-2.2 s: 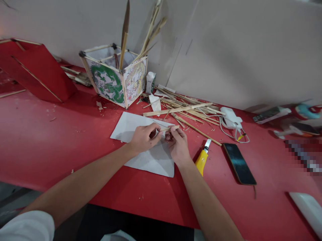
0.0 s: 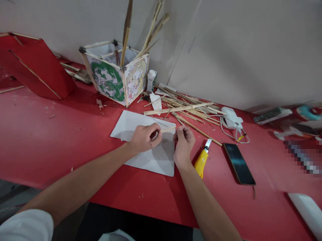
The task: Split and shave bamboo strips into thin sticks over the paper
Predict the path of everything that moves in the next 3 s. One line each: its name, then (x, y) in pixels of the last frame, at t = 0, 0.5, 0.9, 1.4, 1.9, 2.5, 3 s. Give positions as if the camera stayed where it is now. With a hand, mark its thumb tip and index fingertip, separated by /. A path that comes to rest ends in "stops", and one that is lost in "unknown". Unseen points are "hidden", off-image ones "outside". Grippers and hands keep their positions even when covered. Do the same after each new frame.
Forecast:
short flat bamboo strip: (168, 129) (169, 129) (173, 134) (168, 131) (172, 134) (166, 134) (166, 134)
left hand: (161, 133)/(159, 134) (162, 131)/(160, 131) (166, 139)/(165, 137) (165, 135)/(163, 133) (162, 134)/(161, 134) (155, 132)/(156, 132) (154, 132)/(156, 132)
right hand: (180, 126)/(178, 130) (181, 126)/(172, 130) (180, 125)/(176, 135) (170, 129)/(167, 136) (170, 129)/(171, 138) (161, 133)/(164, 137) (162, 133)/(161, 138)

